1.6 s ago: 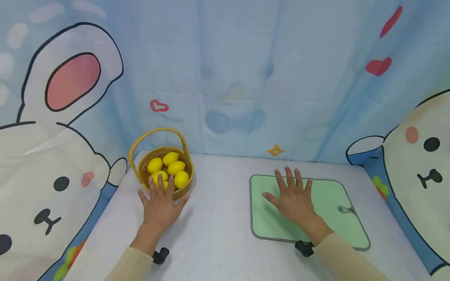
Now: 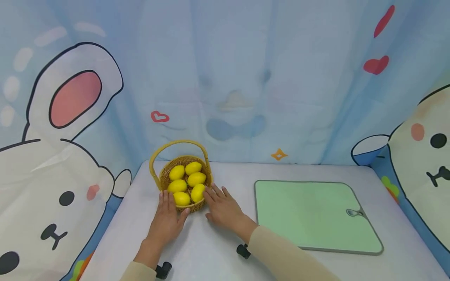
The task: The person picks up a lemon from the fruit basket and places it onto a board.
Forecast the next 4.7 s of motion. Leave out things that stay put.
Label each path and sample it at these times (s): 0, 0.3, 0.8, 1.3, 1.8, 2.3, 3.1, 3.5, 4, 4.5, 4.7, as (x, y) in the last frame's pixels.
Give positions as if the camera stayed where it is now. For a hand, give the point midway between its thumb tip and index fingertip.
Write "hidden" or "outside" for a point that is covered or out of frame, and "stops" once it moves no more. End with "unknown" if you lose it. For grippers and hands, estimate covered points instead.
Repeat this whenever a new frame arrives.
wicker basket with handle: (185, 183) (206, 189) (214, 200) stops
yellow lemon: (198, 193) (198, 193) (198, 193) (198, 193) (198, 193) (198, 193) (198, 193) (216, 217) (216, 218) (215, 214) (214, 211)
left hand: (194, 199) (209, 206) (216, 219) (214, 211) unknown
right hand: (218, 201) (236, 215) (245, 232) (246, 232) (241, 207) (228, 203) (230, 204) (228, 213) (229, 215) (227, 212) (227, 208)

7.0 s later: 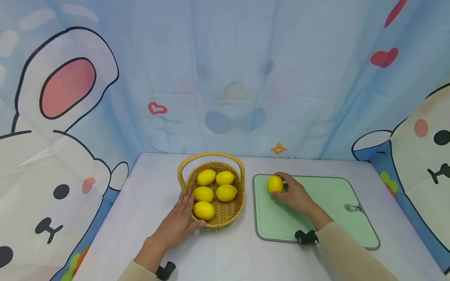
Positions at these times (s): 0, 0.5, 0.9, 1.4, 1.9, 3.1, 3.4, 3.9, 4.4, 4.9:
right hand: (284, 182) (283, 183) (283, 183) (284, 183) (285, 183) (284, 178) (265, 185) (224, 196) (215, 203) (211, 208)

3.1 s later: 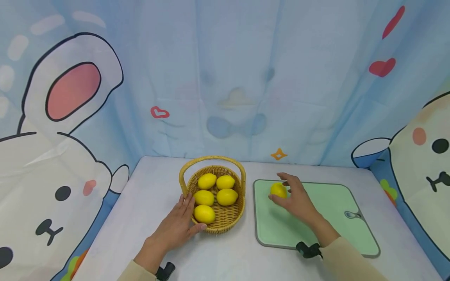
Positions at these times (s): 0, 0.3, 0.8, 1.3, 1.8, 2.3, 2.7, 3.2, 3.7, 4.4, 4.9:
yellow lemon: (204, 214) (204, 214) (204, 214) (204, 214) (203, 214) (203, 213) (209, 203) (221, 197) (238, 194) (295, 176) (304, 186)
right hand: (284, 184) (265, 190) (224, 200) (215, 208) (211, 212) (212, 211) (219, 200) (231, 193) (247, 190) (302, 171) (311, 178)

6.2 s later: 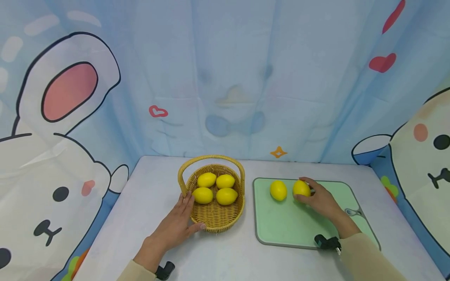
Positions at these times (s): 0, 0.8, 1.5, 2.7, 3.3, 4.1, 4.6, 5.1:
yellow lemon: (226, 196) (226, 196) (226, 196) (226, 196) (222, 197) (218, 202) (214, 210) (212, 212)
right hand: (306, 186) (306, 186) (307, 185) (242, 198) (226, 193) (227, 196) (223, 208) (221, 210)

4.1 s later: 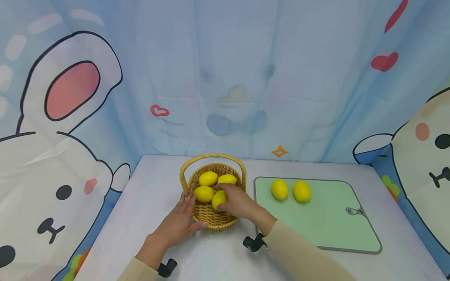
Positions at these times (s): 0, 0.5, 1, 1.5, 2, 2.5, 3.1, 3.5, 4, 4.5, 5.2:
yellow lemon: (219, 201) (216, 208) (213, 211) (215, 202) (217, 196) (218, 194) (223, 194) (230, 194) (271, 188) (322, 181) (329, 191)
right hand: (229, 195) (224, 207) (223, 209) (225, 200) (225, 194) (228, 190) (233, 192) (240, 192) (279, 187) (329, 177) (334, 187)

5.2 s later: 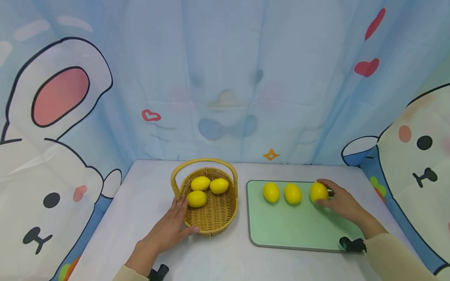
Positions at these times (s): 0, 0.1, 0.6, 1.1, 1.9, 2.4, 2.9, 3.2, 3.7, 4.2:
right hand: (324, 189) (324, 189) (321, 191) (320, 190) (322, 187) (320, 180) (300, 180) (284, 185) (243, 198) (214, 193)

